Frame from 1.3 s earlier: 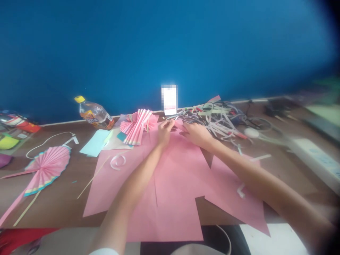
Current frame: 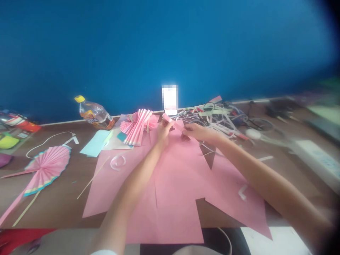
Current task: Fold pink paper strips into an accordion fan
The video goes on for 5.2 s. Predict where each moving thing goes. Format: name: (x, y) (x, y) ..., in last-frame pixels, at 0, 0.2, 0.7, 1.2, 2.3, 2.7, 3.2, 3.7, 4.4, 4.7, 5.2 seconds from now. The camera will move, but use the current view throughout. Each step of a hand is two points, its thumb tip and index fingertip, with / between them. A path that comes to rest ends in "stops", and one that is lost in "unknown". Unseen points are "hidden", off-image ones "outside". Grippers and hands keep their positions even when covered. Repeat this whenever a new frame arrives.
plain pink pleated paper: (181, 127) (180, 127) (177, 126) (180, 132) (181, 143) (183, 148) (194, 151) (193, 151) (193, 151) (194, 153) (190, 154)
left hand: (174, 121)/(172, 121) (172, 120)/(172, 121) (168, 119)/(167, 123) (162, 117)/(164, 121) (174, 120)/(181, 123) (180, 123)/(182, 129) (184, 127)/(184, 134) stops
right hand: (182, 133)/(185, 135) (185, 132)/(188, 136) (192, 139)/(193, 138) (200, 150)/(205, 147) (179, 133)/(181, 135) (185, 125)/(185, 122) (188, 126)/(183, 121) (189, 126)/(182, 120) (188, 125)/(184, 116) (188, 127)/(183, 119) (187, 128)/(185, 124)

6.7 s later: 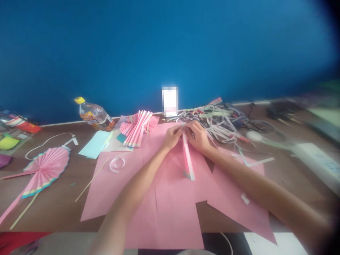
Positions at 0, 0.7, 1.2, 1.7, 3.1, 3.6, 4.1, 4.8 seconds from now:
plain pink pleated paper: (188, 154) (187, 155) (188, 155) (187, 156) (175, 157) (176, 157) (175, 156) (181, 153)

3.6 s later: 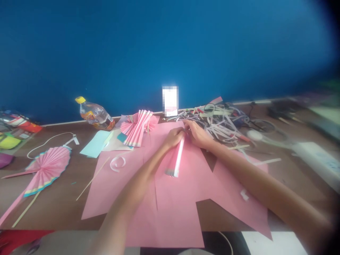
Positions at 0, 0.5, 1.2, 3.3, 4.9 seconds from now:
plain pink pleated paper: (176, 157) (176, 156) (181, 152) (172, 143) (176, 129)
left hand: (183, 132)/(183, 137) (183, 130)/(185, 135) (184, 126)/(185, 131) (164, 118)/(170, 122) (162, 113)/(164, 112)
right hand: (189, 131)/(181, 121) (190, 133)/(182, 128) (188, 130)/(181, 126) unknown

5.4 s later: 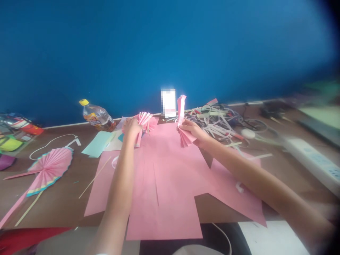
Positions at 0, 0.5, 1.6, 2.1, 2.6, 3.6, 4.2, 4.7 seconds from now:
plain pink pleated paper: (183, 124) (183, 128) (185, 129) (191, 131) (192, 137) (189, 136) (206, 145) (183, 139)
pink pleated paper with teal trim: (141, 123) hidden (171, 137) (170, 137) (170, 137) (181, 144) (173, 144) (174, 147)
right hand: (179, 126)/(182, 125) (180, 123)/(183, 125) (182, 122)/(183, 126) (184, 118)/(185, 125) (180, 123)/(183, 128) (189, 111)/(192, 117) (196, 105)/(195, 108) (190, 112)/(189, 112)

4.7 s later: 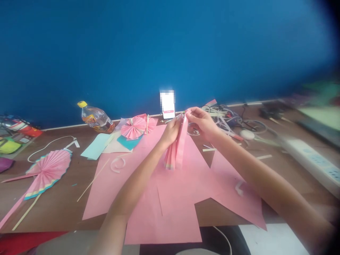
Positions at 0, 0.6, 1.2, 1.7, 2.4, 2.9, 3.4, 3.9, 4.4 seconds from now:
plain pink pleated paper: (182, 142) (183, 146) (185, 146) (185, 147) (193, 148) (194, 146) (196, 139) (196, 134) (195, 131)
pink pleated paper with teal trim: (172, 150) (172, 151) (174, 151) (174, 152) (177, 148) (177, 149) (183, 142) hidden hidden
left hand: (184, 116)/(188, 122) (181, 117)/(186, 122) (184, 117)/(184, 126) (186, 118)/(190, 123) (192, 129)/(197, 123) (186, 146)/(193, 126) (189, 137)/(193, 130) (205, 138)/(199, 129) (199, 142)/(198, 132)
right hand: (187, 114)/(187, 114) (185, 119)/(187, 117) (185, 118)/(187, 117) (186, 119)/(186, 117) (193, 117)/(192, 117) (196, 117)/(196, 115) (199, 111)/(200, 110) (200, 109)/(200, 109) (197, 109)/(198, 108)

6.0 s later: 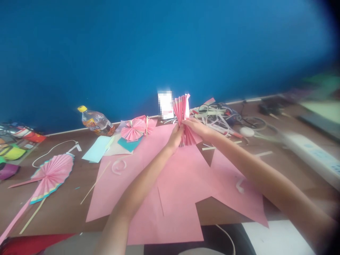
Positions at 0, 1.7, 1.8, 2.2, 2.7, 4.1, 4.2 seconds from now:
plain pink pleated paper: (185, 120) (186, 122) (186, 122) (187, 123) (186, 123) (195, 114) (198, 114)
pink pleated paper with teal trim: (179, 115) (179, 116) (180, 116) (180, 116) (178, 115) (186, 115) (188, 115)
left hand: (185, 123)/(188, 121) (183, 124)/(187, 124) (184, 124)/(187, 124) (184, 124)/(189, 124) (184, 123)/(191, 122) (195, 127)/(197, 137) (194, 127)/(199, 138)
right hand: (181, 121)/(180, 125) (184, 122)/(184, 128) (184, 122)/(184, 128) (184, 123)/(184, 129) (183, 121)/(183, 128) (189, 125)/(187, 130) (190, 125)/(187, 129)

